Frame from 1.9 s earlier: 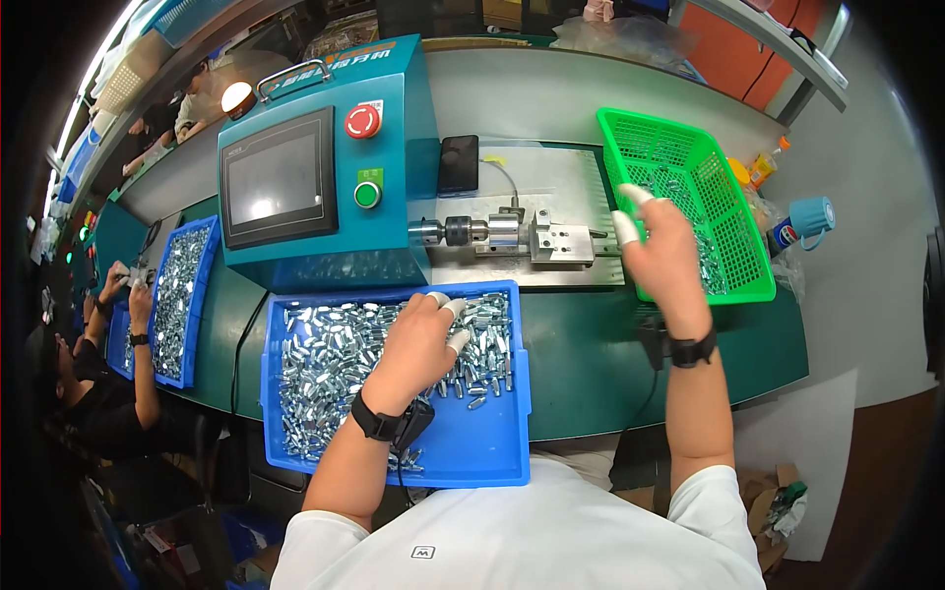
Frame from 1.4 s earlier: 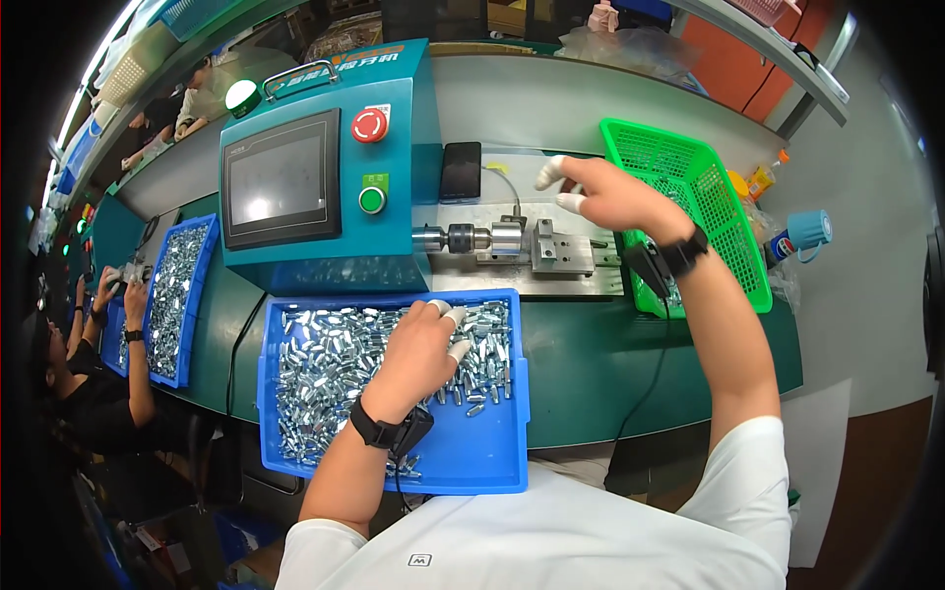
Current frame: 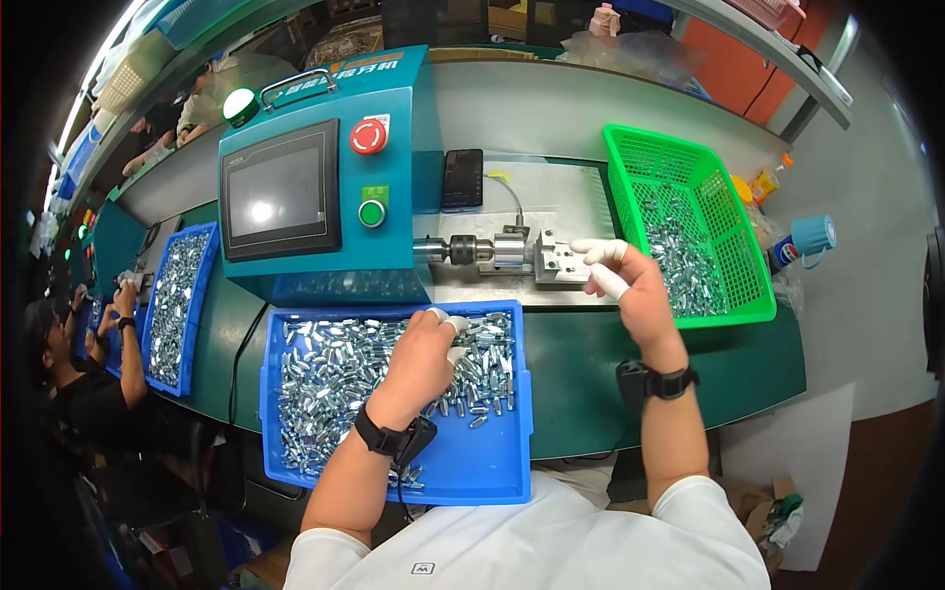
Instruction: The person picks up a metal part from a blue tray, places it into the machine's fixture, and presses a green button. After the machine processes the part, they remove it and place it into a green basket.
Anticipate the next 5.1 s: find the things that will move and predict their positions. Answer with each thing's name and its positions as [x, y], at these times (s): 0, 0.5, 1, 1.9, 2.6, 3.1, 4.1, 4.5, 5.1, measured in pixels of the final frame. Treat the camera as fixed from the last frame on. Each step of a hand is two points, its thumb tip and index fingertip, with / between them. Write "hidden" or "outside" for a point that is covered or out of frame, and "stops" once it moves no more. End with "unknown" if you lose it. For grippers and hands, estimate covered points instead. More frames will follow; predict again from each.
small silver metal part: hidden [452, 321] [534, 266] hidden hidden hidden hidden hidden hidden
left hand: [457, 354]/[462, 326] [454, 333]/[458, 312] [515, 272]/[529, 255] [493, 329]/[508, 308] [466, 351]/[470, 327] [445, 355]/[442, 324] [448, 346]/[454, 327] [447, 340]/[452, 328] [505, 292]/[506, 278]
right hand: [590, 269]/[584, 266] [585, 281]/[578, 269] [564, 287]/[559, 264] [527, 304]/[531, 250] [524, 315]/[530, 253] [530, 308]/[534, 254] [601, 254]/[606, 218] [614, 260]/[624, 227] [574, 275]/[578, 247]

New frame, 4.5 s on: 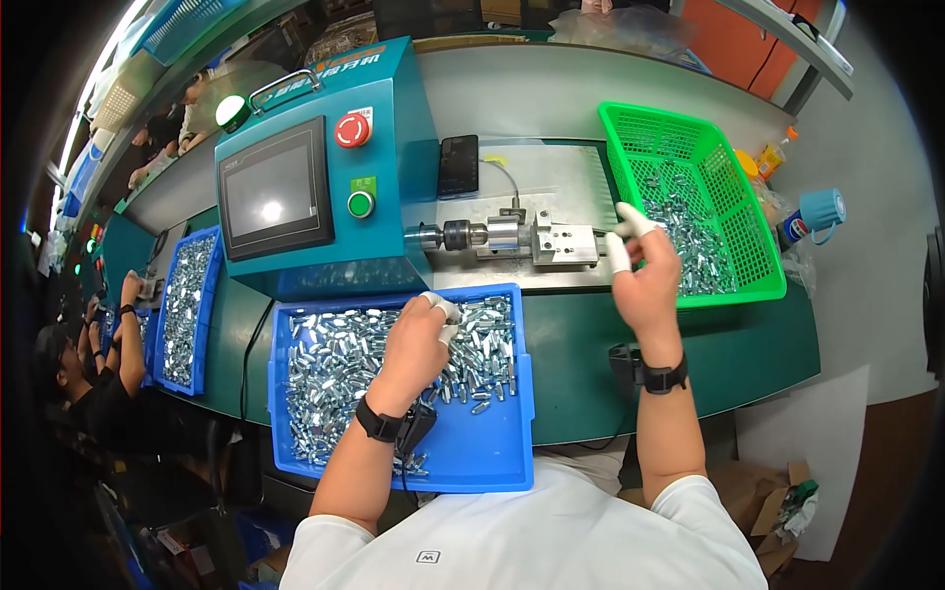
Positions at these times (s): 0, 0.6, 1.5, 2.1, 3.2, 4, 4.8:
small silver metal part: hidden [513, 266] [527, 233] hidden hidden hidden hidden
left hand: [449, 326]/[454, 314] [503, 276]/[503, 261] [519, 229]/[530, 217] [474, 314]/[486, 295] [485, 345]/[487, 320] [515, 367]/[523, 337] [499, 357]/[503, 341]
right hand: [614, 239]/[622, 204] [574, 255]/[576, 227] [550, 261]/[548, 233] [527, 278]/[527, 231] [539, 286]/[541, 234] [554, 260]/[543, 225] [606, 240]/[628, 199]

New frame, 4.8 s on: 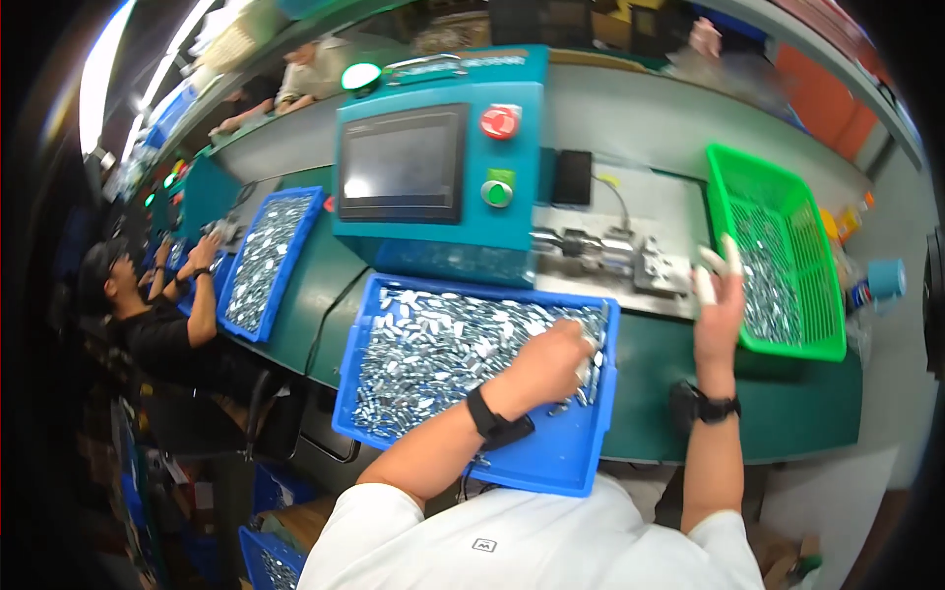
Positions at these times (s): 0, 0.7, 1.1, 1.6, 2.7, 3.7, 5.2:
small silver metal part: hidden [590, 317] [636, 259] hidden [630, 257] [630, 257] [637, 249]
left hand: [580, 366]/[587, 351] [584, 324]/[594, 311] [628, 252]/[640, 243] [611, 276]/[632, 260] [522, 249]/[511, 197] [524, 250]/[512, 198] [565, 333]/[570, 286]
right hand: [700, 273]/[724, 238] [660, 286]/[682, 253] [645, 286]/[660, 253] [627, 296]/[634, 254] [648, 290]/[656, 254] [671, 259]/[672, 239] [644, 250]/[646, 241]

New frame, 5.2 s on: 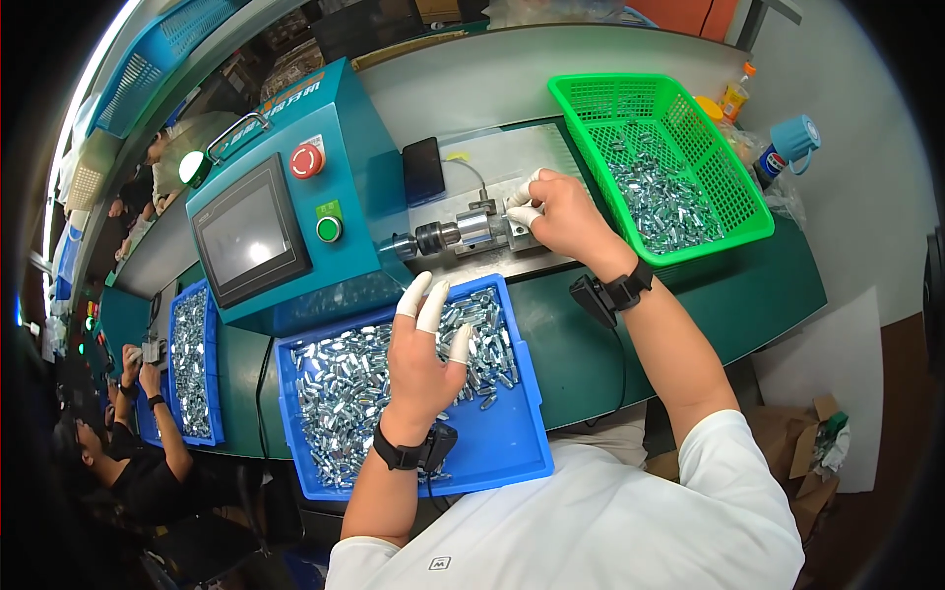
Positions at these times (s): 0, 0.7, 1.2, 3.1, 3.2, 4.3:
left hand: [461, 327]/[443, 283] [465, 331]/[449, 288] [467, 333]/[455, 290] [495, 353]/[496, 328] [495, 355]/[496, 329] [478, 352]/[485, 329]
right hand: [514, 212]/[513, 203] [519, 240]/[520, 222] [501, 241]/[506, 229] [519, 240]/[513, 214] [519, 239]/[514, 213] [553, 221]/[549, 195]

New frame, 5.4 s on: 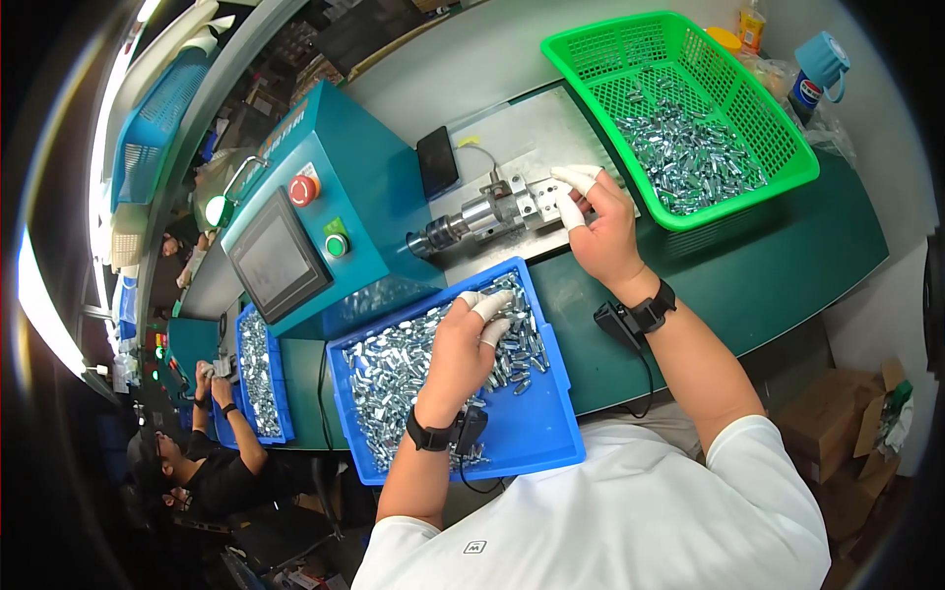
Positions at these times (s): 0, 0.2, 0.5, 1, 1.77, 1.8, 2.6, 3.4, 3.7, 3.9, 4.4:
sliding steel fixture block: [546, 201] [546, 197] [549, 193] [552, 194] [541, 200] [541, 200] [542, 199] [518, 201] [542, 198] stops
small silver metal part: hidden [501, 267] [519, 191] [518, 195] hidden hidden hidden hidden [593, 114] hidden hidden
left hand: [505, 322]/[508, 300] [496, 283]/[501, 259] [506, 202]/[508, 185] [494, 201]/[505, 187] [499, 321]/[501, 303] [498, 322]/[502, 304] [481, 327]/[471, 303] [495, 319]/[489, 302] [494, 319]/[489, 303] [491, 319]/[488, 302] [505, 265]/[501, 248]
right hand: [565, 199]/[551, 170] [562, 203]/[547, 173] [556, 205]/[541, 175] [545, 213]/[532, 186] [520, 253]/[508, 207] [520, 254]/[507, 207] [530, 245]/[511, 202] [528, 223]/[510, 193] [569, 159]/[583, 111] [561, 181]/[583, 129] [550, 216]/[550, 171]

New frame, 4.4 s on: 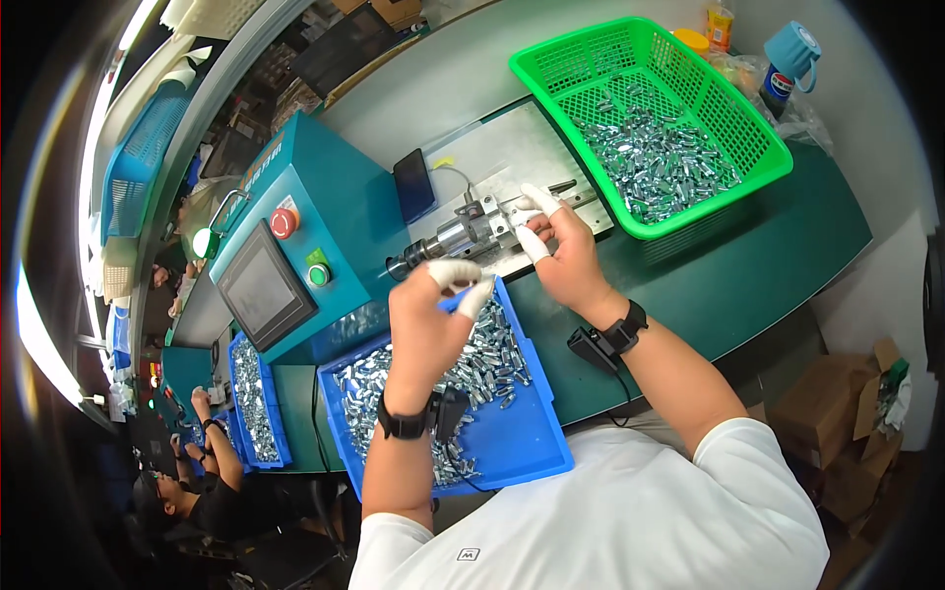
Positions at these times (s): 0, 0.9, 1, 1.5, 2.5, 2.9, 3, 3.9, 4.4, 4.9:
sliding steel fixture block: [518, 220] [523, 217] [525, 217] [516, 221] [497, 224] [497, 218] [500, 221] [523, 216] stops
small silver metal part: [489, 276] hidden hidden hidden hidden hidden hidden [498, 206] stops
left hand: [482, 288]/[477, 271] [465, 251]/[473, 232] [463, 294]/[469, 276] [484, 343]/[485, 330] [371, 289]/[329, 265] [376, 293]/[330, 270] [378, 291]/[330, 267] [440, 345]/[393, 310] [444, 347]/[395, 310] [448, 347]/[406, 311]
right hand: [525, 235]/[522, 191] [508, 250]/[493, 218] [506, 255]/[490, 221] [511, 271]/[486, 220] [514, 244]/[490, 216] [507, 236]/[486, 213] [509, 220]/[488, 197] [507, 202]/[508, 193] [499, 202]/[507, 198] [494, 203]/[505, 199]

